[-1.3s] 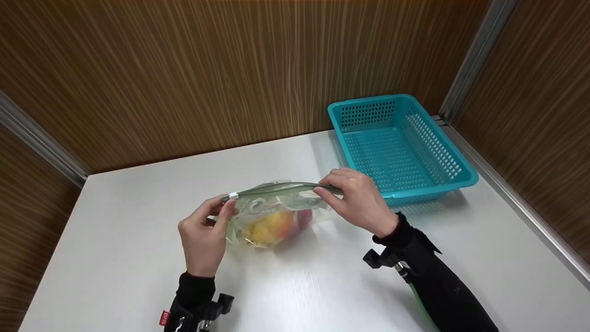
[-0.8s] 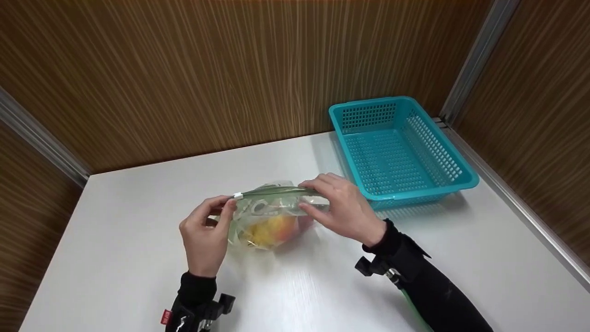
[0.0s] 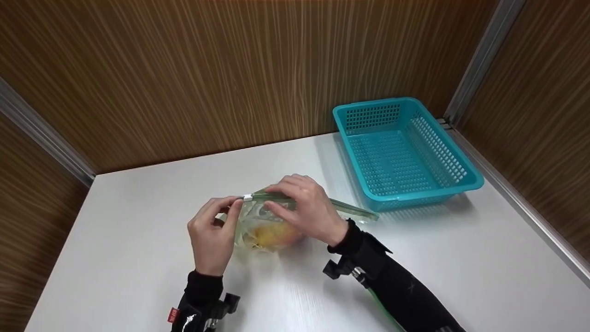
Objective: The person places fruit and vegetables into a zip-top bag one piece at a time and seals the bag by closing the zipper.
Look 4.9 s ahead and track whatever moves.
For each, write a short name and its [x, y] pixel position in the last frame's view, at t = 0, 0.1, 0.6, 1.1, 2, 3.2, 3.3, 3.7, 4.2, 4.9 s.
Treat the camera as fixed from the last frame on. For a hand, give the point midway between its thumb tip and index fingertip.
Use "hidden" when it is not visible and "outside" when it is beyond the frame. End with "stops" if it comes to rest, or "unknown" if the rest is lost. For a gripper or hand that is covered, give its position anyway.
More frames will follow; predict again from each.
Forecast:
left hand: [247, 199] [248, 199] [255, 202] [255, 202] [244, 199] [223, 194] [222, 194] [221, 193] [217, 193] [216, 191]
right hand: [270, 196] [267, 197] [264, 200] [266, 200] [276, 195] [296, 183] [298, 182] [306, 181] [313, 179] [325, 177]

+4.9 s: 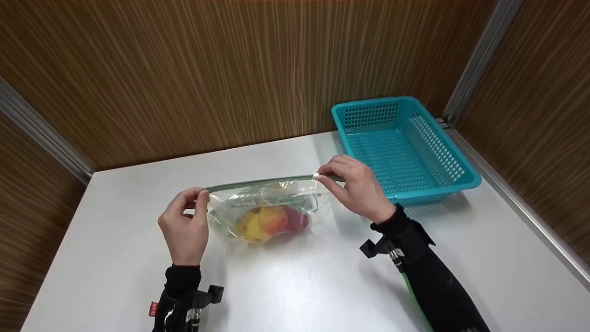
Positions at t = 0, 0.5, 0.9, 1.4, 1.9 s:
right hand: [324, 176] [332, 170] [340, 168] [338, 170] unknown

